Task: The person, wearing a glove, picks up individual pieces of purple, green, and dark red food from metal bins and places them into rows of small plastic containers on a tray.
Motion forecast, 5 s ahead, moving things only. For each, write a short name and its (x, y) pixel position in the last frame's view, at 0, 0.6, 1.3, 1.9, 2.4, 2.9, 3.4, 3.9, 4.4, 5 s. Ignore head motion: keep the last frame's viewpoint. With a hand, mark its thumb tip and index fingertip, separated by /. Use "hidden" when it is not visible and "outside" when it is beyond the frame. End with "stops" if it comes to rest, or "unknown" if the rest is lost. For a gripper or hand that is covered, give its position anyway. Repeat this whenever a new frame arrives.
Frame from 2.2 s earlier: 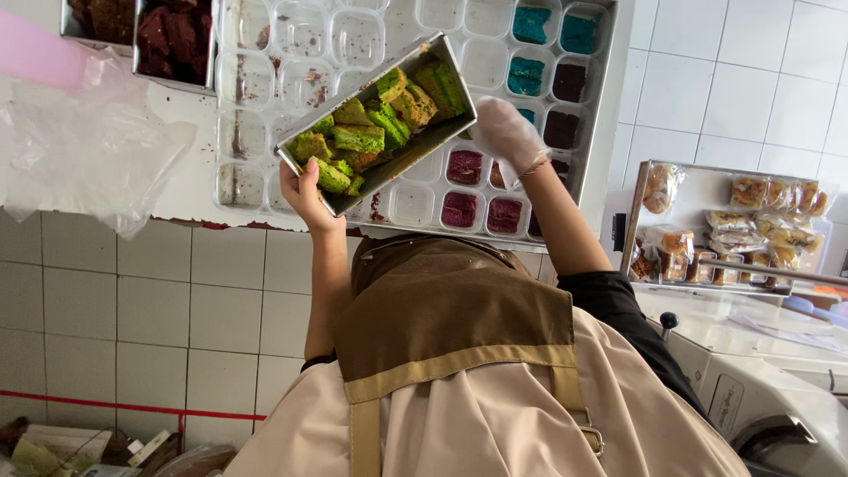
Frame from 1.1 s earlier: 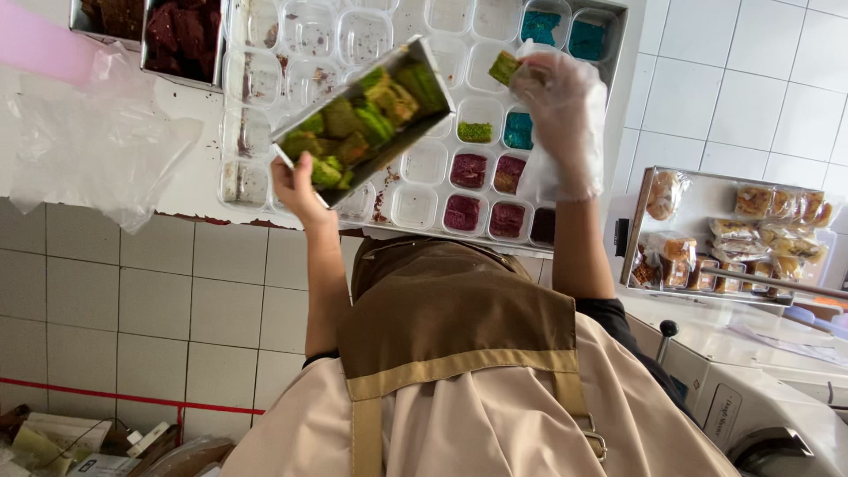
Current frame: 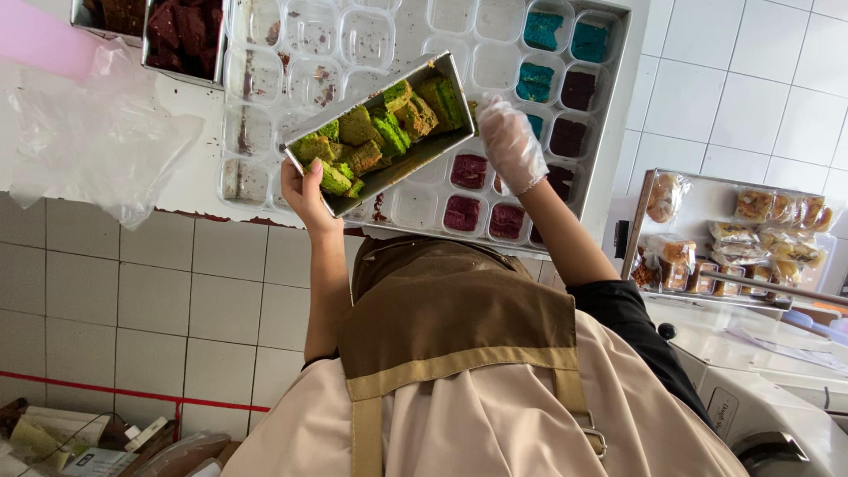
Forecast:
metal tin of green cake: (379, 134) (391, 138) (403, 137) (448, 146) (430, 142) (361, 133) (378, 136) (410, 133) (436, 141) (431, 138)
green cake piece: hidden hidden hidden hidden (486, 114) (488, 86) (481, 94) hidden hidden hidden
left hand: (315, 165)/(310, 155) (324, 165)/(321, 156) (337, 162)/(332, 148) (383, 165)/(373, 150) (367, 161)/(360, 149) (298, 171)/(294, 151) (313, 168)/(309, 152) (341, 159)/(336, 152) (368, 164)/(359, 150) (360, 161)/(356, 155)
right hand: (491, 105)/(494, 116) (464, 121)/(468, 117) (551, 69)/(553, 61) (427, 168)/(422, 150) (489, 122)/(484, 111) (495, 72)/(503, 74) (499, 79)/(506, 95) (417, 131)/(414, 114) (406, 170)/(400, 154) (436, 143)/(430, 114)

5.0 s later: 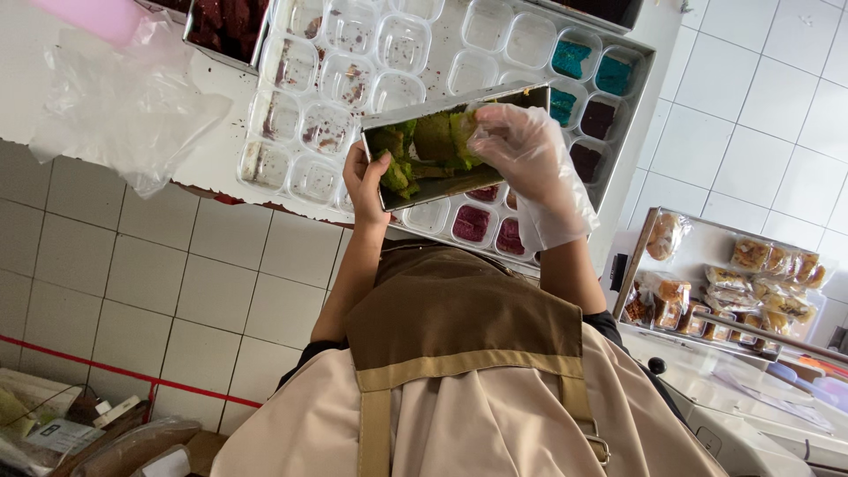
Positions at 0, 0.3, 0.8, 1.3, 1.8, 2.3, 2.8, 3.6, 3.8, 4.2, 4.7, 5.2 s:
metal tin of green cake: (456, 144) (436, 142) (364, 124) (386, 131) (419, 130) (441, 137) (393, 119) (418, 120) (441, 125) (423, 129) (376, 115) (383, 113)
green cake piece: (464, 129) (564, 78) (511, 97) (502, 93) (505, 91) (509, 88) stops
green cake piece: hidden hidden hidden hidden hidden hidden (540, 39) (522, 49) stops
left hand: (384, 156)/(381, 151) (368, 157)/(367, 136) (297, 161)/(296, 136) (318, 161)/(315, 133) (353, 144)/(348, 142) (372, 150)/(366, 143) (324, 143)/(327, 136) (349, 140)/(346, 129) (367, 140)/(364, 134) (358, 140)/(354, 130) (309, 139)/(309, 123) (315, 136)/(316, 122)
right hand: (468, 145)/(467, 117) (565, 84)/(566, 76) (531, 96)/(529, 101) (514, 101)/(515, 97) (474, 100)/(474, 77) (408, 147)/(404, 122) (550, 28)/(546, 26) (506, 40)/(503, 42) (436, 123)/(413, 107) (485, 79)/(488, 76) (529, 37)/(539, 40) (544, 21)/(548, 45)

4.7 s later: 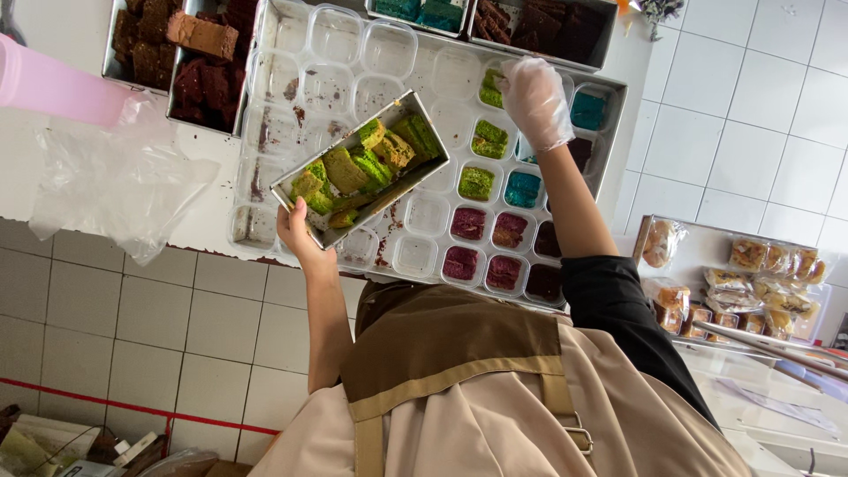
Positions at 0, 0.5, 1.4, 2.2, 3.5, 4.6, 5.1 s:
metal tin of green cake: (360, 170) (368, 167) (420, 186) (168, 202) (176, 212) (171, 169) (163, 175)
left hand: (299, 202)/(297, 184) (304, 198)/(304, 183) (354, 209)/(350, 205) (149, 281)/(147, 265) (154, 269)/(158, 253) (131, 237)/(139, 224) (128, 243)/(118, 249)
right hand: (500, 79)/(509, 80) (511, 64)/(518, 85) (414, 181)/(454, 182) (556, 150)/(552, 148) (649, 186)/(660, 175) (654, 226)/(674, 215) (597, 232)/(592, 237)

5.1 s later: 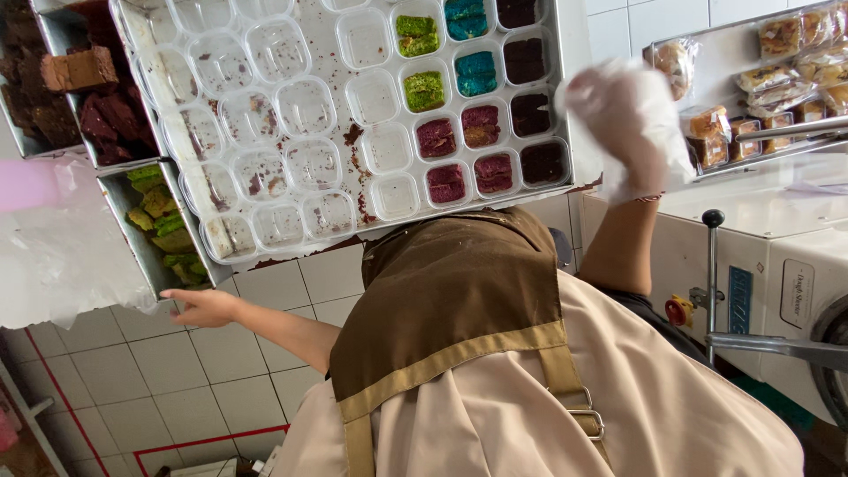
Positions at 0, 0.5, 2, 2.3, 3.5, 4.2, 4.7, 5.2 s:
clear plastic cup: (543, 163) (540, 158) (446, 165) (228, 185) (217, 286) (313, 133) (317, 155) (339, 162)
dark brown cake portion: (543, 163) (539, 158) (447, 166) (455, 152) hidden hidden hidden hidden
cup of dark brown cake: (525, 61) (525, 61) (525, 61) (525, 61) (525, 61) (530, 45) (549, 101) (549, 101)
cup of dark brown cake: (518, 11) (518, 11) (518, 11) (518, 11) (518, 11) (518, 11) outside (536, 50)
left hand: (160, 303)/(161, 308) (162, 275)/(122, 300) (467, 201)/(424, 130) (214, 218)/(181, 185) (202, 321)/(193, 279) (274, 160)/(290, 103) (282, 185)/(292, 129) (310, 190)/(317, 138)
right hand: (584, 82)/(582, 90) (558, 115)/(562, 132) (445, 148)/(423, 118) (465, 105)/(423, 107) outside (523, 73)/(528, 82) outside/(529, 3) (543, 48)/(538, 43)

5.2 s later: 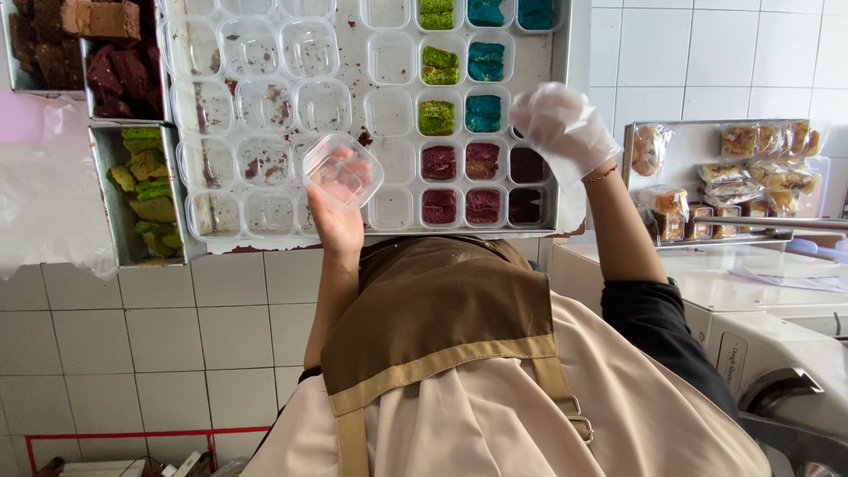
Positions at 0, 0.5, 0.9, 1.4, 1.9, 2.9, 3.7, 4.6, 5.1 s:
clear plastic cup: (342, 171) (347, 182) (344, 182) (343, 183) (333, 186) (330, 184) (337, 186) (360, 183) (351, 186)
cup of teal cake: (537, 12) (548, 16) (533, 58) (525, 64) stops
cup of teal cake: (485, 11) (485, 11) (485, 11) (494, 3) (533, 16) hidden (534, 5) stops
cup of teal cake: (486, 61) (486, 61) (486, 61) (486, 61) (486, 61) outside (482, 5) stops
cup of teal cake: (484, 113) (484, 113) (484, 113) (484, 113) (484, 113) (484, 113) (485, 68) (484, 55) (484, 55)
left hand: (309, 189)/(325, 145) (310, 199)/(332, 154) (308, 199)/(330, 156) (305, 199)/(328, 157) (294, 202)/(320, 160) (291, 200)/(318, 158) (297, 202)/(323, 159) (316, 188)/(343, 146) (309, 189)/(339, 149)
right hand: (532, 119)/(529, 114) (520, 36)/(530, 40) (513, 34)/(535, 47) outside/(526, 12) (557, 23)/(570, 28) (502, 2)/(511, 4) (489, 29)/(519, 37) (453, 101)/(455, 102) (496, 117)/(499, 127)

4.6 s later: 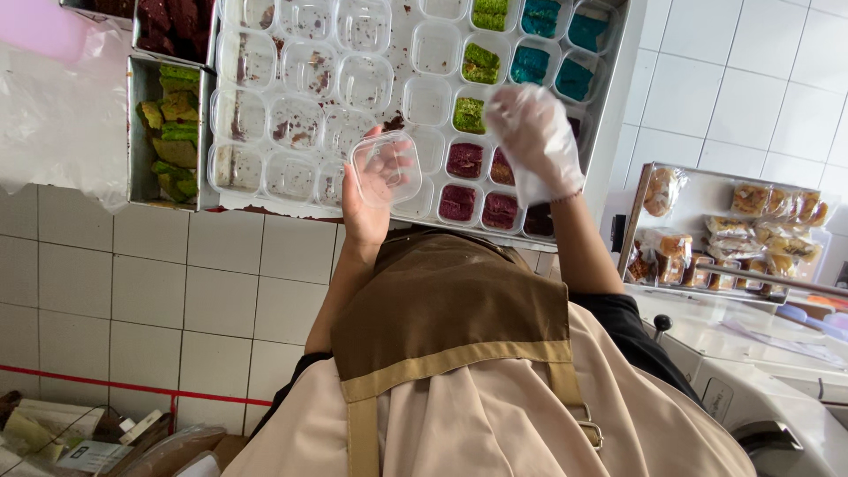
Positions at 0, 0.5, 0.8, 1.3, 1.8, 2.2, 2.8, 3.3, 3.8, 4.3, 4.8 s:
clear plastic cup: (387, 168) (377, 170) (387, 166) (385, 168) (382, 168) (379, 171) (384, 164) (403, 146) outside outside outside
cup of purple and orange cake: (504, 167) (512, 168) (516, 134) (526, 122) stops
cup of purple cake: (464, 160) (464, 160) (464, 160) (464, 160) (515, 159) (515, 162) stops
plastic cup for green cake: (470, 114) (470, 114) (470, 114) (470, 114) (470, 114) (472, 138) (470, 160) stops
plastic cup for green cake: (481, 64) (481, 64) (481, 64) (481, 64) (481, 64) (481, 64) (485, 67) (472, 114) stops
plastic cup for green cake: (490, 13) (490, 13) (490, 13) (490, 13) (490, 13) (490, 13) (495, 9) (493, 35) (491, 62) stops
green cake piece: (472, 106) (472, 106) (472, 106) (472, 106) (472, 106) (471, 132) (470, 152) stops
green cake piece: (478, 73) (478, 73) (478, 73) (478, 73) (478, 73) (478, 73) (483, 75) (471, 124) stops
green cake piece: (482, 56) (482, 56) (482, 56) (482, 56) (482, 56) (482, 56) (481, 56) (473, 106) stops
green cake piece: (489, 21) (489, 21) (489, 21) (489, 21) (489, 21) (489, 21) (487, 18) (488, 44) (488, 72) stops
green cake piece: (492, 5) hidden hidden hidden hidden hidden outside (493, 26) (491, 54) stops
left hand: (344, 163)/(377, 129) (336, 164)/(372, 131) (347, 158)/(385, 129) (345, 159)/(384, 132) (342, 161)/(380, 132) (338, 164)/(376, 133) (340, 156)/(382, 127) (364, 139)/(397, 114) (350, 144)/(365, 119) (305, 159)/(312, 129) (291, 161)/(299, 132)
right hand: (492, 108)/(493, 109) (526, 133)/(527, 143) (522, 118)/(535, 122) (468, 200)/(499, 162) (475, 176)/(514, 166) (449, 152)/(475, 144) (477, 29)/(501, 36) (452, 75)/(458, 75) outside outside (580, 27)/(592, 14)

